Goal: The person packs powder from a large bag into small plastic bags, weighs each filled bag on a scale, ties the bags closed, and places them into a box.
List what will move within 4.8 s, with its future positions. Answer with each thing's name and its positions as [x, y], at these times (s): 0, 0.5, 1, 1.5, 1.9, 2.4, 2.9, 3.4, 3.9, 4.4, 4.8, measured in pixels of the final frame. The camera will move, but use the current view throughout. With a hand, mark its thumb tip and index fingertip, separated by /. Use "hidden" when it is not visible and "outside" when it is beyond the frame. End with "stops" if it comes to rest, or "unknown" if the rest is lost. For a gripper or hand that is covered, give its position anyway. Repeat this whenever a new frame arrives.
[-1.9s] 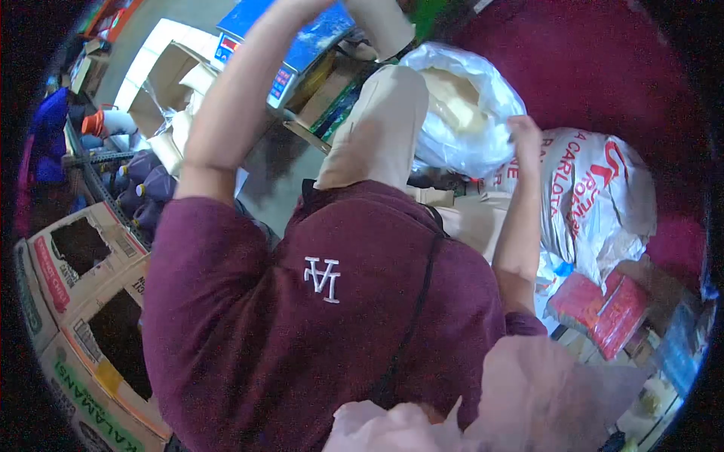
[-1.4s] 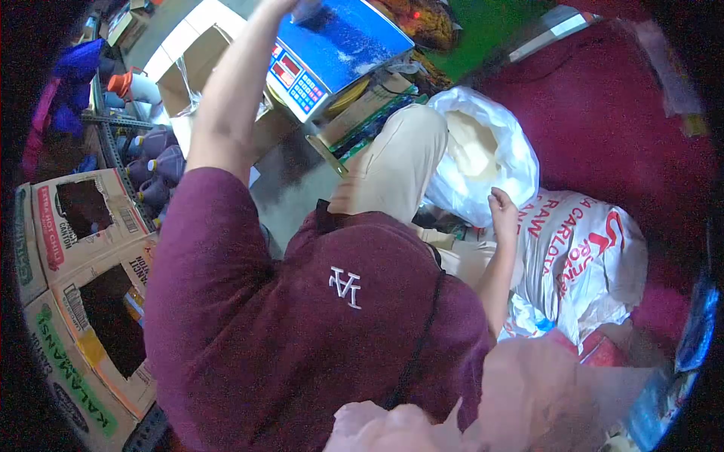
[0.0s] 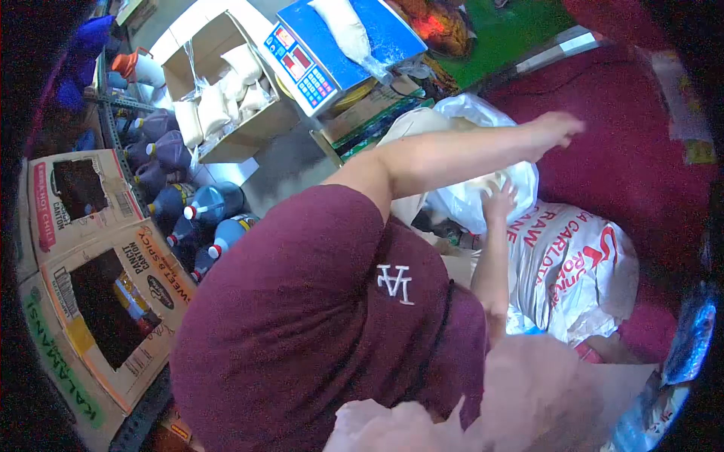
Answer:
small clear plastic bag of powder: [345, 28] [345, 28] [341, 16] [409, 56] [489, 137] [485, 137] [474, 147] [468, 139] [468, 137] [467, 138] [473, 142]
left hand: [580, 134]/[577, 135] [497, 134]/[512, 114] [367, 52]/[371, 42] outside [501, 76]/[504, 79] [502, 87]/[508, 49] [500, 142]/[507, 133] [489, 116]/[486, 116] [493, 117]/[489, 119] [491, 124]/[493, 119] [473, 126]/[480, 124]
right hand: [506, 166]/[519, 158] [624, 237]/[623, 194] [482, 178]/[492, 167] [533, 97]/[562, 64] [517, 103]/[522, 97] [510, 96]/[501, 96] [510, 77]/[510, 87] [537, 105]/[530, 105] [539, 116]/[535, 113] [536, 121]/[535, 118] [532, 111]/[527, 107]

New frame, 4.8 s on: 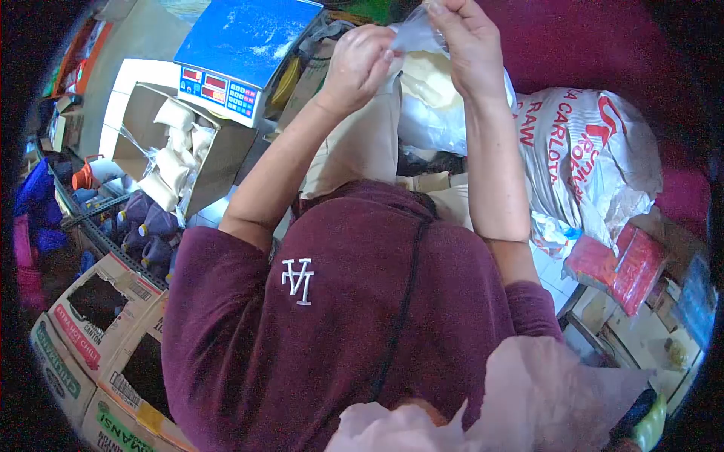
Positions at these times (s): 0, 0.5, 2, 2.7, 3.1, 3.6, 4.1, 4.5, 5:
small clear plastic bag of powder: [385, 70] [384, 78] [390, 56] [405, 74] [415, 64] [409, 65] [413, 53] [395, 52] [372, 63]
left hand: [387, 53]/[395, 46] [408, 47]/[414, 51] outside [424, 47]/[428, 23] [446, 40]/[451, 36] [415, 50]/[419, 44] outside [323, 3]/[334, 0] [347, 23]/[360, 17]
right hand: [433, 4]/[428, 3] outside [449, 78]/[419, 57] [419, 7]/[412, 12] [475, 1]/[469, 0] [472, 20]/[468, 19] [474, 72]/[396, 73] [422, 93]/[444, 50] [403, 98]/[408, 65]

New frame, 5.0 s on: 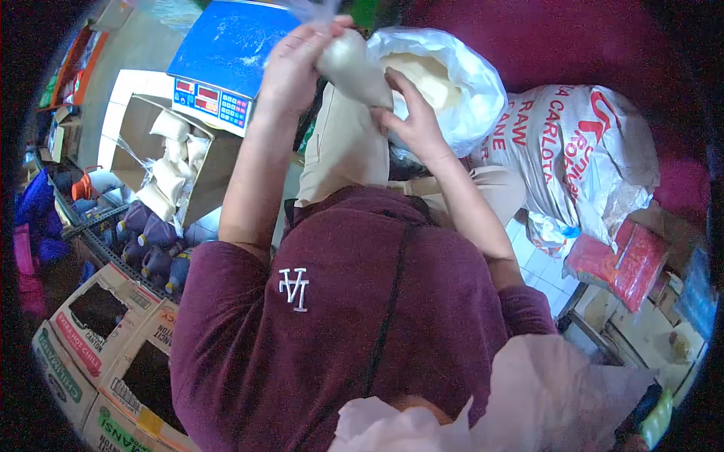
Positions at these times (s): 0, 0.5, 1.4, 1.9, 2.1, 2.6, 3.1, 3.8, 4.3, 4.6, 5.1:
small clear plastic bag of powder: [355, 70] [383, 93] [401, 40] [387, 85] [369, 74] [375, 96] [372, 102] [381, 98] [381, 96] [378, 92] [369, 89]
left hand: [327, 31]/[340, 24] [390, 75]/[401, 59] [422, 15]/[422, 10] [398, 75]/[403, 68] [371, 60]/[372, 53] [368, 55]/[372, 45] [363, 61]/[365, 53] [386, 75]/[392, 74] [380, 78]/[375, 74] [384, 66]/[378, 61] [371, 56]/[374, 58]
right hand: [388, 102]/[392, 70] [413, 62]/[386, 100] [444, 92]/[444, 80] [433, 80]/[423, 69] [388, 74]/[390, 71] [376, 72]/[382, 63] [366, 75]/[373, 70] [399, 79]/[403, 73] [399, 77]/[397, 71] [387, 66]/[391, 62] [380, 72]/[388, 66]

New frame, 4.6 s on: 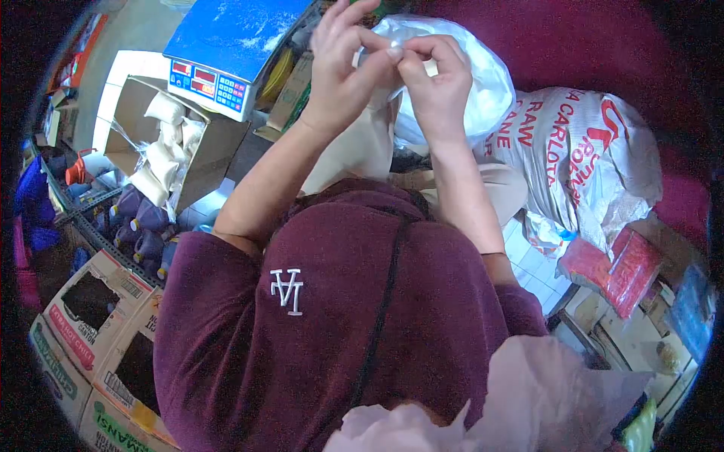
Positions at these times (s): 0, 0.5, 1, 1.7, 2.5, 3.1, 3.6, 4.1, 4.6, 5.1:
small clear plastic bag of powder: [387, 84] [377, 80] [379, 83] [378, 83] [396, 82] [374, 85] [218, 113] [157, 141] hidden hidden
left hand: [396, 56]/[390, 50] [382, 44]/[384, 46] [391, 45]/[390, 50] [386, 50]/[384, 54] [406, 63]/[409, 56] [390, 93]/[396, 60] [193, 115]/[212, 99] [160, 130]/[151, 140] [185, 128]/[160, 131] [388, 102]/[401, 92]
right hand: [399, 56]/[404, 52] [391, 63]/[400, 57] [396, 43]/[409, 29] [385, 70]/[404, 62] [426, 38]/[409, 59] [400, 12]/[386, 35] [352, 72]/[338, 59] [381, 97]/[376, 90] [404, 112]/[400, 102] [489, 127]/[486, 119]

